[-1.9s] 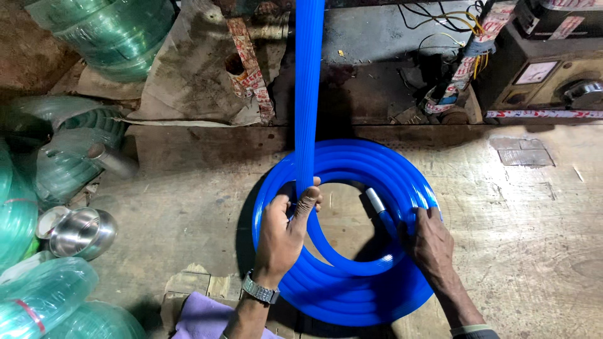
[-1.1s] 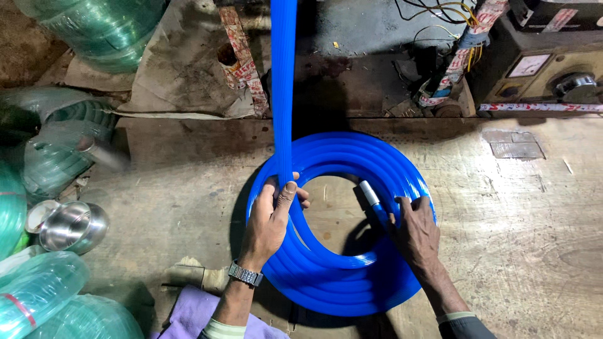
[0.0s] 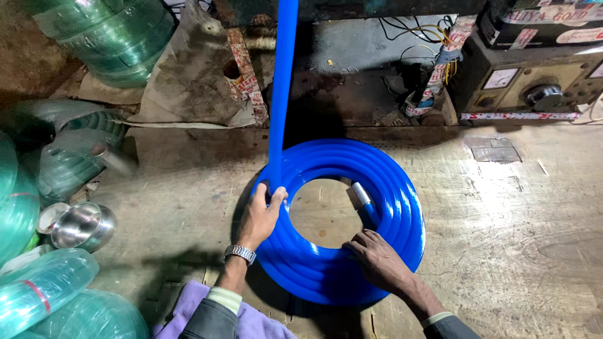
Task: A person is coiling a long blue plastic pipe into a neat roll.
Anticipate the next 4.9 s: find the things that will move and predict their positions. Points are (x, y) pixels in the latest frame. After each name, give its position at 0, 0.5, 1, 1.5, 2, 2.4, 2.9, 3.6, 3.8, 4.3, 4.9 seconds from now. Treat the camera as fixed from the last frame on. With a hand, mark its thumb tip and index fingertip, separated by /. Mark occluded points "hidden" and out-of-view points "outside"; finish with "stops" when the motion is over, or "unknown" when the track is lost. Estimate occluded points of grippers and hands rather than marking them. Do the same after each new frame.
long blue plastic pipe: (332, 161) (329, 160) (328, 160) (331, 160) (331, 161) (331, 159) (333, 159) (329, 158) (320, 157) (321, 153) (324, 159)
left hand: (282, 188)/(278, 199) (278, 186)/(271, 191) (282, 191)/(274, 197) (282, 193)/(276, 199) (281, 196)/(269, 187) (281, 198)/(270, 189) (286, 195)/(278, 177) (286, 195)/(283, 179) (286, 197)/(285, 179) stops
right hand: (351, 255)/(344, 247) (346, 261)/(344, 251) (347, 261)/(342, 250) (340, 264)/(334, 249) (339, 262)/(331, 253) (335, 260)/(327, 255) (349, 262)/(350, 247) (335, 235)/(338, 223) (322, 160)/(325, 138) (313, 49)/(321, 35) (396, 102)/(408, 90)

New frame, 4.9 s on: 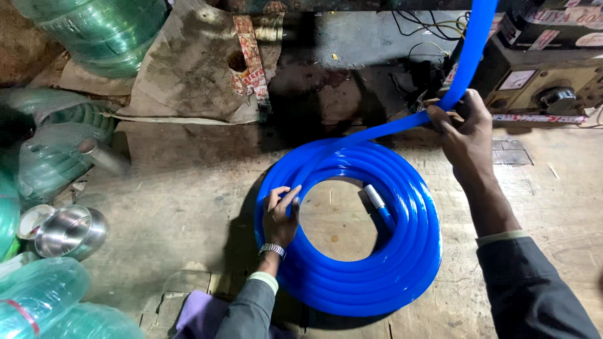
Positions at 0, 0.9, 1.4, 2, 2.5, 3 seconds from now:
left hand: (295, 197)/(300, 185) (301, 196)/(308, 185) (301, 189)/(312, 180) (302, 193)/(313, 182) (301, 189)/(313, 182) (300, 204)/(304, 195)
right hand: (429, 104)/(443, 90) (427, 159)/(441, 147) (432, 172)/(445, 162) (428, 187)/(439, 176) (415, 196)/(427, 190) (413, 201)/(425, 198)

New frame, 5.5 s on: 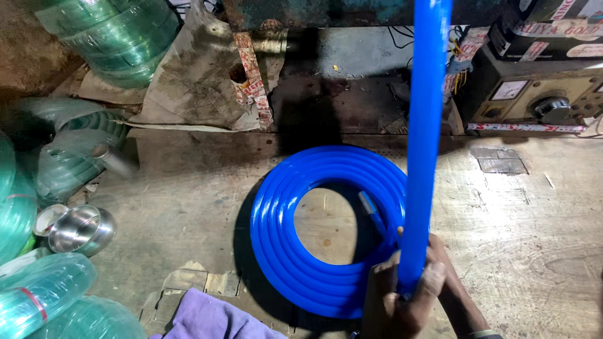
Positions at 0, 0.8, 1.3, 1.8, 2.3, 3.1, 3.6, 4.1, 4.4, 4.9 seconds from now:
left hand: (440, 270)/(430, 281) (327, 240)/(305, 211) (293, 226)/(282, 207) (284, 204)/(285, 200) (280, 193)/(279, 185) (288, 198)/(290, 206) (279, 202)/(273, 211) (283, 201)/(275, 190) (287, 201)/(278, 191) (288, 202)/(278, 192)
right hand: (411, 233)/(411, 225) (391, 232)/(398, 229) (389, 235)/(398, 230) (387, 237)/(402, 224) (383, 238)/(401, 229) (327, 292)/(327, 276) (347, 282)/(345, 262) (349, 280)/(344, 266) (347, 280)/(344, 264) (341, 284)/(339, 263)

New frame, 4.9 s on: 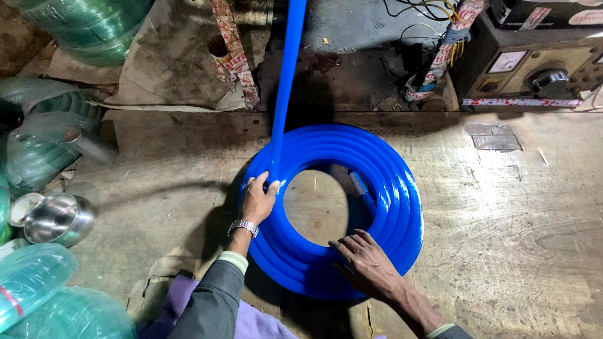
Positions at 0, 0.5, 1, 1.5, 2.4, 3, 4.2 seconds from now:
long blue plastic pipe: (330, 147) (327, 146) (317, 146) (318, 141) (326, 145) stops
left hand: (277, 182)/(267, 172) (278, 181)/(269, 169) (277, 182)/(270, 167) (280, 182)/(273, 170) (283, 170)/(289, 157) (283, 170)/(291, 160) (275, 160)/(286, 153)
right hand: (332, 264)/(330, 243) (321, 259)/(322, 237) (316, 128)/(314, 111) outside (404, 79)/(422, 63) (408, 122)/(431, 114) (396, 163)/(421, 159)

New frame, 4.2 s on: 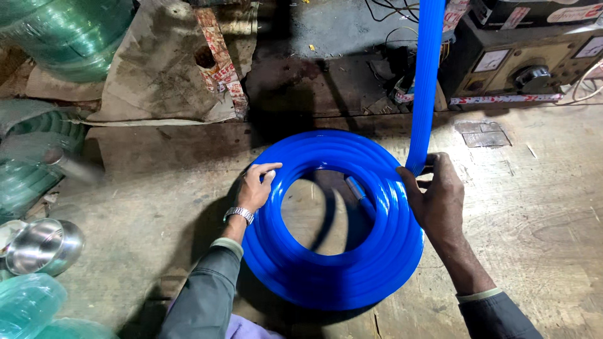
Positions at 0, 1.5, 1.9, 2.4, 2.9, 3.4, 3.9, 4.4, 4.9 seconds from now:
long blue plastic pipe: (328, 153) (333, 153) (351, 156) (355, 163) (344, 156) (339, 156) (331, 158) stops
left hand: (272, 171)/(283, 162) (299, 153)/(302, 147) (392, 83)/(378, 47) (389, 135)/(373, 104) (323, 182)/(324, 153) (328, 226)/(344, 221) (419, 264)/(413, 261) (376, 259)/(380, 256) (342, 254)/(351, 264)
right hand: (398, 168)/(423, 162) (393, 205)/(419, 203) (385, 217)/(405, 212) (390, 227)/(395, 209) (389, 230)/(386, 203) (411, 207)/(396, 201) (402, 210)/(407, 201) (399, 211)/(403, 198) (387, 223)/(398, 202)

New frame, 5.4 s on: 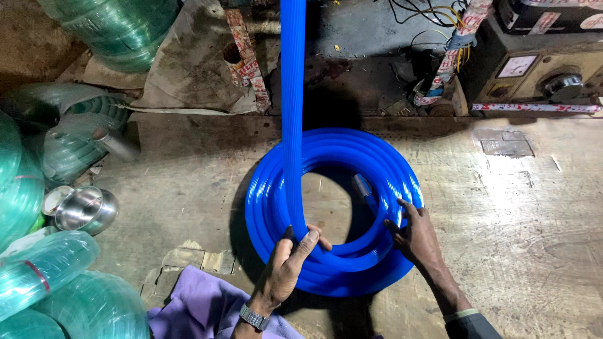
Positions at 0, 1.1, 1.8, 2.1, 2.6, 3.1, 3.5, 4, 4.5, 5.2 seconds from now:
left hand: (314, 233)/(328, 247) (300, 234)/(309, 238) (271, 195)/(263, 183) (265, 188)/(262, 179) (263, 192)/(261, 185) (263, 190)/(263, 185) (266, 184)/(267, 187) (273, 187)/(266, 181) (278, 187)/(268, 171) (278, 181)/(272, 165)
right hand: (386, 224)/(399, 199) (382, 231)/(398, 201) (355, 254)/(357, 249) (352, 266)/(352, 258) (349, 260)/(352, 257) (334, 262)/(334, 259) (337, 257)/(331, 254) (337, 263)/(331, 260) (339, 259)/(327, 255) (329, 242)/(323, 230)

